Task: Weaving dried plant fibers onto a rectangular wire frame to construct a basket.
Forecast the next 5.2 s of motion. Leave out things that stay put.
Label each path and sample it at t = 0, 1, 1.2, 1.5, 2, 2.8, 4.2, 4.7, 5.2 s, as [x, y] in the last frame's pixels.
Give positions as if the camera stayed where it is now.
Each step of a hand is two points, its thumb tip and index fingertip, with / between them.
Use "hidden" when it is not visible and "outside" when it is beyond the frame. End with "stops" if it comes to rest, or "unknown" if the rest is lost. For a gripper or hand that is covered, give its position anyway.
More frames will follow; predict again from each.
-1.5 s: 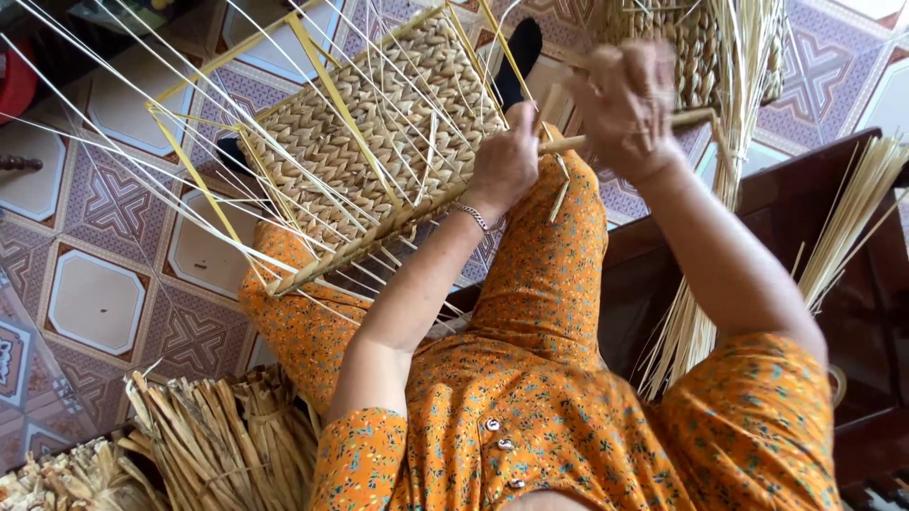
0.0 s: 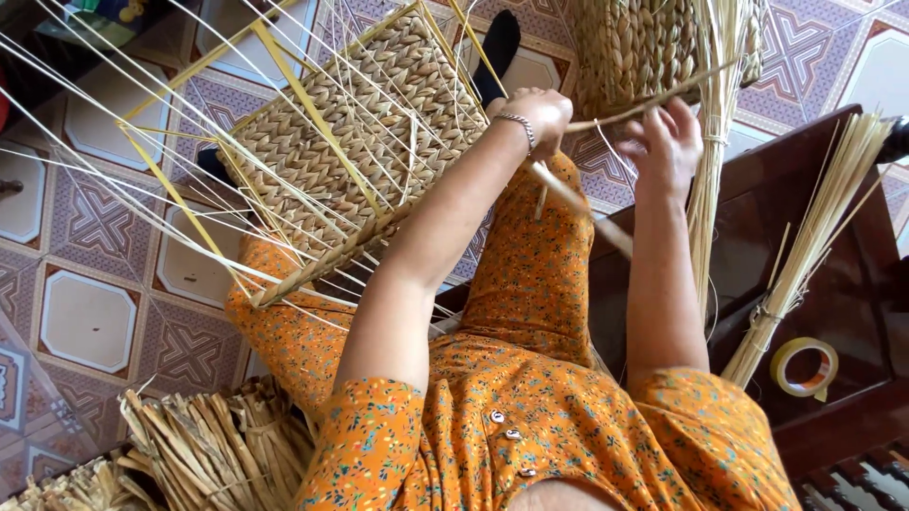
long dried fiber strand: [653, 102] [707, 73] [702, 42] [568, 41] [484, 230] [470, 237] [431, 149] [266, 214] [524, 69]
short dried fiber strand: [582, 207] [465, 37] [403, 96] [492, 220] [481, 63] [426, 210] hidden [491, 235] [481, 227]
left hand: [538, 150]/[541, 133] [532, 99]/[524, 116] [513, 106]/[514, 117] [529, 146]/[527, 141] [492, 103]/[476, 90] [404, 208]/[426, 214] [492, 153]/[493, 151] [477, 179]/[466, 143] [469, 183]/[470, 169]
right hand: [653, 111]/[668, 97] [546, 122]/[548, 119] [546, 113]/[545, 113] [537, 106]/[539, 105] [523, 99]/[504, 118] [541, 127]/[530, 134] [519, 154]/[515, 151] [507, 162]/[500, 160] [499, 141]/[514, 112]

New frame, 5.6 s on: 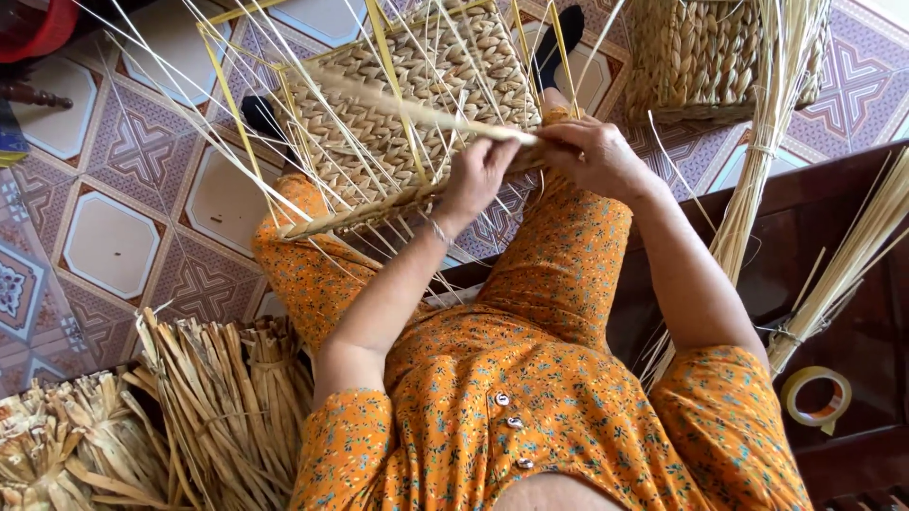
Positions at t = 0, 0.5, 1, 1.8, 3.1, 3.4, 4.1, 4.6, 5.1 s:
rectangular woven basket on wire frame: [405, 106] [404, 110] [407, 116] [406, 113] [410, 115] [411, 113] [410, 113] [415, 125] [427, 131]
long dried fiber strand: [412, 111] [493, 61] [407, 172] [403, 214] [312, 195] [405, 206] [404, 199] [466, 186] [487, 191]
short dried fiber strand: [514, 218] [507, 229] [501, 240] [489, 239] [475, 280] [489, 273] [509, 260] [559, 232] [581, 240]
left hand: [518, 158]/[518, 143] [538, 122]/[527, 132] [521, 167]/[513, 134] [487, 194]/[508, 172] [512, 174]/[513, 153] [467, 164]/[468, 147] [456, 187]/[445, 186] [328, 252]/[328, 251] [219, 351]/[215, 355]
right hand: [546, 148]/[542, 129] [553, 145]/[549, 138] [541, 154]/[535, 150] [543, 118]/[553, 101] [526, 150]/[530, 147] [522, 163]/[520, 154] [550, 133]/[552, 131] [567, 135]/[569, 136] [587, 144]/[595, 151]

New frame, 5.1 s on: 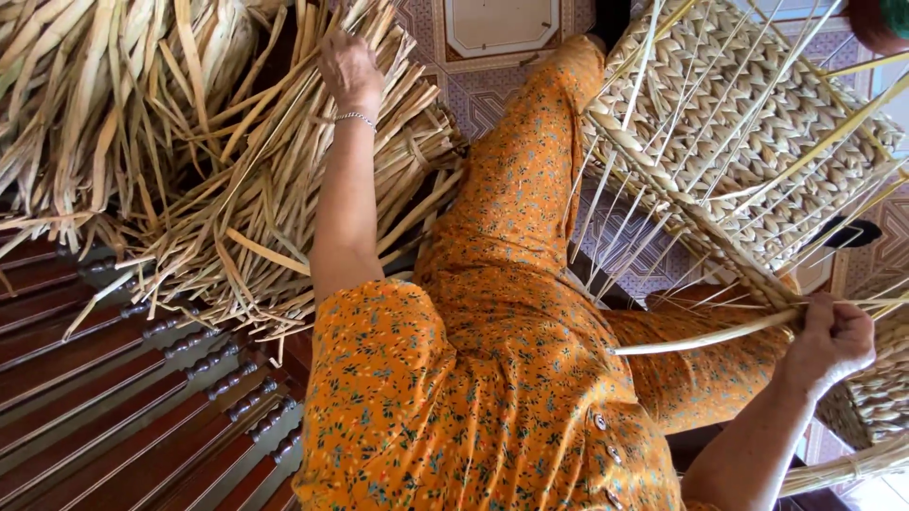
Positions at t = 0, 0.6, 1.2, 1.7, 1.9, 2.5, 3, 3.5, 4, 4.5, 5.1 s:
rectangular woven basket on wire frame: [739, 135] [769, 125] [805, 120] [795, 122] [785, 122] [813, 124] [817, 125] [831, 124] [806, 123] [822, 127] [837, 132]
long dried fiber strand: [696, 227] [756, 222] [734, 186] [713, 174] [703, 166] hidden hidden hidden hidden hidden hidden
short dried fiber strand: [703, 338] [691, 310] [688, 285] [746, 144] [825, 116] hidden hidden hidden hidden hidden hidden
greenish dried fiber strand: [305, 128] [564, 125] [660, 127] [609, 157] [608, 160] [603, 259] [639, 260] [620, 144] [849, 130] [793, 84] [655, 141]
left hand: [371, 48]/[365, 47] [757, 208]/[762, 200] [809, 243]/[814, 247] [787, 226]/[790, 220] [770, 224]/[756, 220] [815, 261]/[822, 254] [754, 204]/[753, 204] [714, 204]/[724, 205] [751, 204]/[763, 204] [801, 223]/[800, 235] [815, 235]/[896, 173]
right hand: [820, 300]/[821, 312] [851, 282]/[862, 281] [848, 270]/[862, 271] [831, 249]/[841, 238] [830, 259]/[839, 247] [814, 240]/[809, 243] [828, 245]/[826, 252] [818, 237]/[823, 224] [805, 245]/[817, 241] [808, 233]/[817, 238] [791, 240]/[805, 231]

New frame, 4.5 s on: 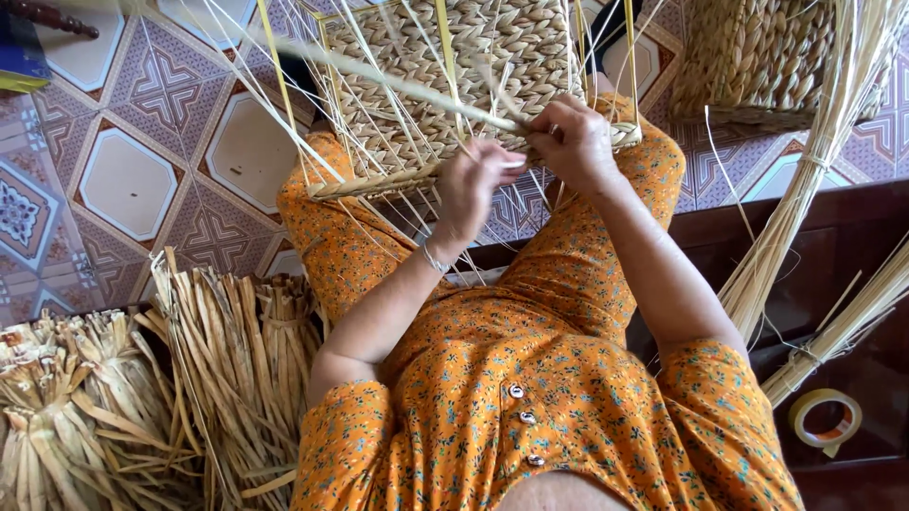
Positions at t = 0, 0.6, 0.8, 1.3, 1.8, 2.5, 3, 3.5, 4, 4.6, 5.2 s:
rectangular woven basket on wire frame: [447, 81] [450, 82] [451, 81] [450, 77] [446, 79] [447, 89] [433, 108] [430, 108] [443, 108] [447, 96] [448, 91]
greenish dried fiber strand: [398, 85] [363, 206] [348, 216] [351, 224] [333, 255] [443, 218] [463, 224] [438, 252] [431, 249] [395, 258] [354, 268]
tan dried fiber strand: hidden hidden hidden hidden hidden hidden hidden [239, 367] [236, 252] [359, 182] [372, 201]
left hand: [497, 151]/[508, 156] [502, 157]/[481, 85] [476, 149]/[471, 152] [487, 160]/[487, 148] [498, 113]/[495, 119] [465, 160]/[451, 130] [442, 185]/[438, 192] [260, 287]/[253, 292] [290, 212]/[287, 211] [522, 158]/[513, 147] [465, 180]/[468, 165]
right hand: [530, 133]/[539, 130] [520, 155]/[518, 142] [527, 129]/[533, 130] [516, 130]/[514, 123] [521, 134]/[523, 124] [501, 157]/[498, 144] [525, 141]/[526, 141] [533, 143]/[534, 137] [531, 155]/[531, 147] [521, 158]/[525, 149] [502, 134]/[496, 133]

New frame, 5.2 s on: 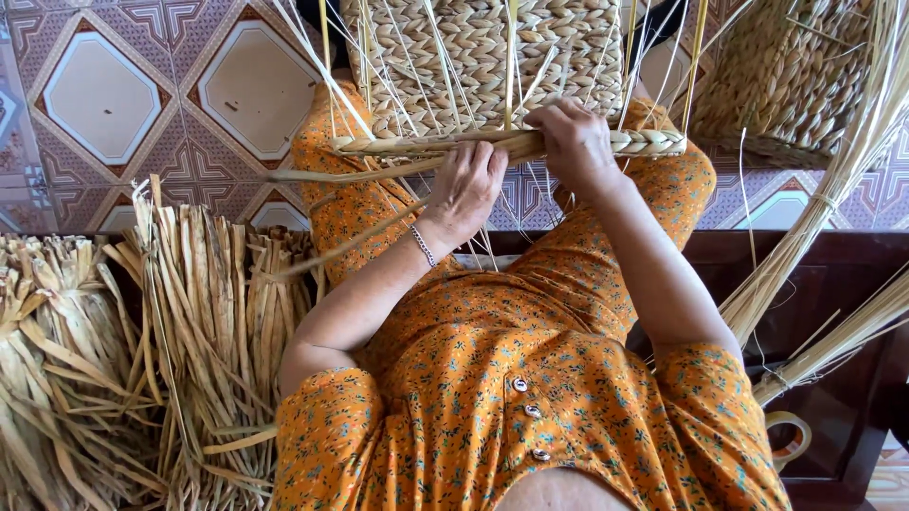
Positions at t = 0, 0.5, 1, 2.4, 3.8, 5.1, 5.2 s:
greenish dried fiber strand: [362, 237] [457, 54] [386, 102] [380, 216] [497, 50] [444, 190] [440, 194]
tan dried fiber strand: [391, 170] [382, 179] [383, 233] [329, 129] [373, 202] [385, 167] [367, 175]
left hand: [489, 164]/[496, 149] [517, 125]/[516, 128] [515, 141]/[520, 148] [497, 168]/[471, 146] [489, 109]/[477, 99] [356, 164]/[363, 164] [350, 168]/[361, 167]
right hand: [538, 123]/[532, 121] [546, 139]/[548, 128] [531, 127]/[532, 122] [535, 115]/[551, 86] [516, 122]/[522, 106] [516, 109]/[528, 87] [515, 109]/[528, 82]

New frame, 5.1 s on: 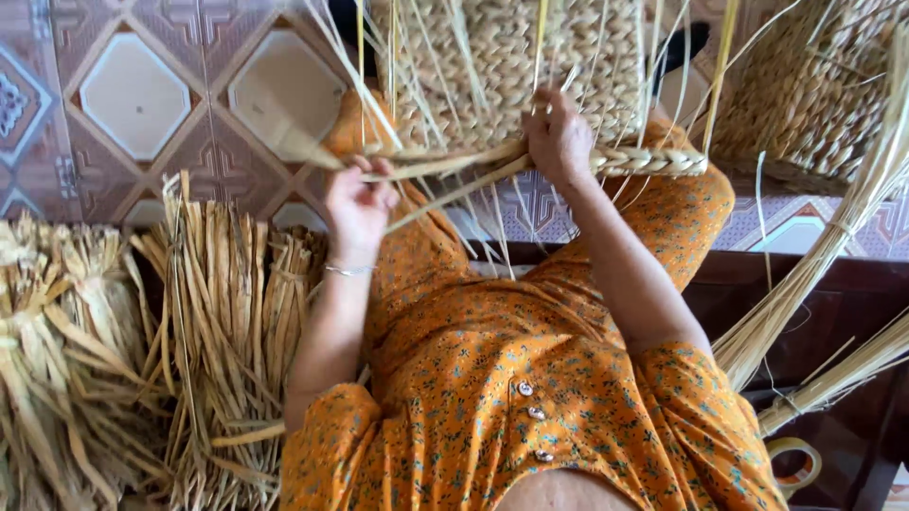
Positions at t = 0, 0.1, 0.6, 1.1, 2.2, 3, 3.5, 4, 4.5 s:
greenish dried fiber strand: [454, 194] [450, 198] [317, 213] [505, 68] [464, 216] hidden hidden hidden hidden
tan dried fiber strand: [398, 169] [379, 176] [392, 157] [379, 202] [357, 181] [356, 124] [479, 55] [413, 68] [435, 248]
left hand: [370, 165]/[377, 166] [364, 169]/[375, 168] [426, 154]/[424, 160] [491, 131]/[493, 140] [455, 151]/[462, 149] [452, 107]/[462, 112] [464, 98]/[465, 77] [467, 135]/[481, 148] [447, 145]/[452, 140]
right hand: [528, 117]/[540, 96] [527, 117]/[541, 91] [516, 154]/[513, 147] [526, 147]/[530, 137] [513, 132]/[513, 135] [493, 146]/[496, 143] [511, 138]/[510, 141] [504, 137]/[503, 136] [493, 141]/[494, 142]

